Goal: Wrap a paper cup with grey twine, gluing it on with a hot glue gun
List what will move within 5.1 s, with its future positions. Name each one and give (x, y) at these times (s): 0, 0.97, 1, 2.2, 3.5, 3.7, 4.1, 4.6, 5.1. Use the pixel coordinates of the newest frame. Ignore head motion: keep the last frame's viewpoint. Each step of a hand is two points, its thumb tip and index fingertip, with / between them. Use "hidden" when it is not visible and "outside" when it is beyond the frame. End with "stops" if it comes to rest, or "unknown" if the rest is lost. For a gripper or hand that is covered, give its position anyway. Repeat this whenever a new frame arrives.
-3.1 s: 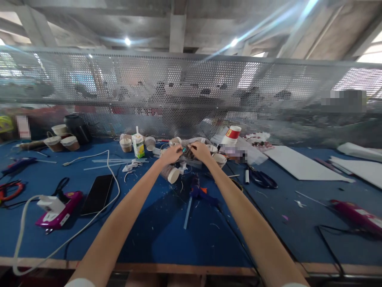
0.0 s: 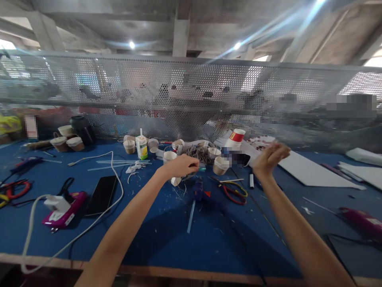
length of grey twine: (221, 163) (158, 201) (158, 200) (160, 212) (175, 203) (174, 202) (172, 197) (167, 214) (184, 216)
left hand: (210, 168)/(207, 172) (164, 174)/(162, 174) (164, 173)/(161, 173) (167, 176)/(176, 168) (171, 191)/(172, 193) (161, 189)/(160, 189) (148, 177)/(145, 181) (187, 196)/(189, 191) (174, 193)/(174, 192)

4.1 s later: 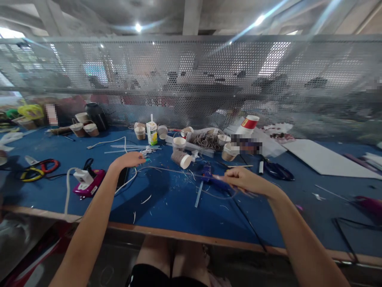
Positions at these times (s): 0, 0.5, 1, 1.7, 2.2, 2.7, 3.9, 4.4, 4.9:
blue hot glue gun: (211, 178) (211, 178) (211, 178) (211, 178) (213, 176) (206, 172) (219, 161) (215, 163) (216, 163)
length of grey twine: (186, 174) (181, 186) (196, 190) (198, 186) (209, 199) stops
left hand: (161, 161)/(157, 165) (198, 177)/(199, 174) (185, 176)/(184, 175) (194, 161)/(202, 154) (217, 190)/(220, 184) (197, 170)/(205, 162) (195, 167)/(198, 153) (194, 166)/(188, 155) (193, 165)/(190, 157)
right hand: (229, 177)/(246, 186) (190, 192)/(195, 189) (239, 208)/(241, 209) (229, 188)/(240, 191) (232, 189)/(230, 176) (226, 180)/(225, 172) (225, 162)/(223, 169) (219, 166)/(220, 175) (221, 166)/(222, 177)

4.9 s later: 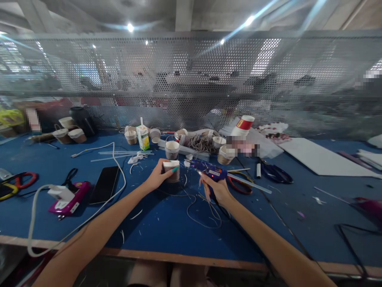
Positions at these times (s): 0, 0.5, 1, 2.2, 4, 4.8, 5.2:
twine-wrapped paper cup: (171, 171) (168, 169) (162, 164) (170, 164) (172, 165) (173, 166) (159, 154)
blue hot glue gun: (210, 171) (212, 168) (212, 167) (206, 173) (203, 175) (204, 173) (210, 172)
left hand: (187, 170)/(183, 162) (182, 176)/(183, 153) (179, 171)/(178, 153) (187, 174)/(178, 155) (189, 175)/(181, 157) (190, 175)/(181, 158) (179, 163)/(165, 148)
right hand: (215, 173)/(217, 184) (217, 169)/(218, 179) (217, 169)/(217, 178) (210, 176)/(217, 188) (211, 184)/(216, 187) (211, 180)/(217, 184) (218, 178)/(225, 173)

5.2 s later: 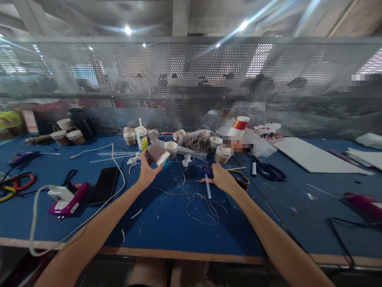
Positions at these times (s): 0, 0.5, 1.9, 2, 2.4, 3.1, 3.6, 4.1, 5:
twine-wrapped paper cup: (158, 154) (162, 156) (175, 175) (176, 175) (175, 177) (176, 177) (180, 184) stops
left hand: (177, 163)/(163, 149) (179, 165)/(167, 150) (188, 188)/(187, 161) (188, 188)/(189, 163) (189, 185)/(189, 165) (189, 185)/(189, 164) (189, 180)/(195, 171) (189, 179)/(195, 171) (187, 182)/(194, 171)
right hand: (216, 178)/(223, 172) (223, 183)/(226, 173) (215, 162)/(218, 169) (213, 164)/(216, 172) (218, 166)/(224, 173) (213, 162)/(223, 174) (203, 172)/(210, 185) (196, 177)/(207, 187) (198, 175)/(208, 187)

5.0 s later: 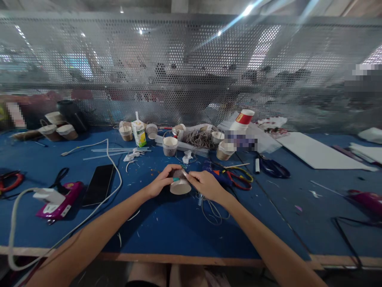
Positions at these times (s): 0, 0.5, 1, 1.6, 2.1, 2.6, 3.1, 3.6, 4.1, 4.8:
twine-wrapped paper cup: (180, 183) (179, 183) (178, 177) (169, 165) (172, 168) (172, 167) (172, 166) (168, 163) (179, 175) (171, 165)
blue hot glue gun: (218, 176) (218, 176) (218, 176) (218, 176) (218, 176) (218, 176) (218, 176) (218, 176) (218, 176) (208, 169)
length of grey twine: (211, 208) (210, 209) (210, 208) (202, 204) (201, 205) (201, 206) (203, 206) (204, 207) (206, 208) (206, 205)
left hand: (187, 180)/(194, 168) (190, 180)/(194, 168) (194, 187)/(191, 164) (187, 171)/(175, 154) (189, 177)/(181, 157) (189, 176)/(181, 157) (188, 174)/(179, 154) (188, 173)/(174, 153) (196, 189)/(190, 162) (187, 175)/(180, 156)
right hand: (198, 173)/(209, 185) (197, 174)/(205, 184) (212, 168)/(212, 179) (212, 173)/(208, 183) (207, 174)/(204, 179) (202, 179)/(198, 184) (203, 173)/(206, 177) (197, 186)/(203, 162) (199, 181)/(196, 161) (228, 173)/(226, 170)

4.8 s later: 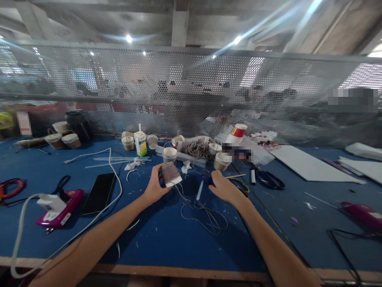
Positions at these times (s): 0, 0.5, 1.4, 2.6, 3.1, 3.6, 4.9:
blue hot glue gun: (206, 179) (211, 186) (207, 187) hidden hidden (208, 186) (211, 191)
right hand: (225, 183)/(224, 180) (216, 193)/(215, 191) (211, 191)/(212, 190) unknown

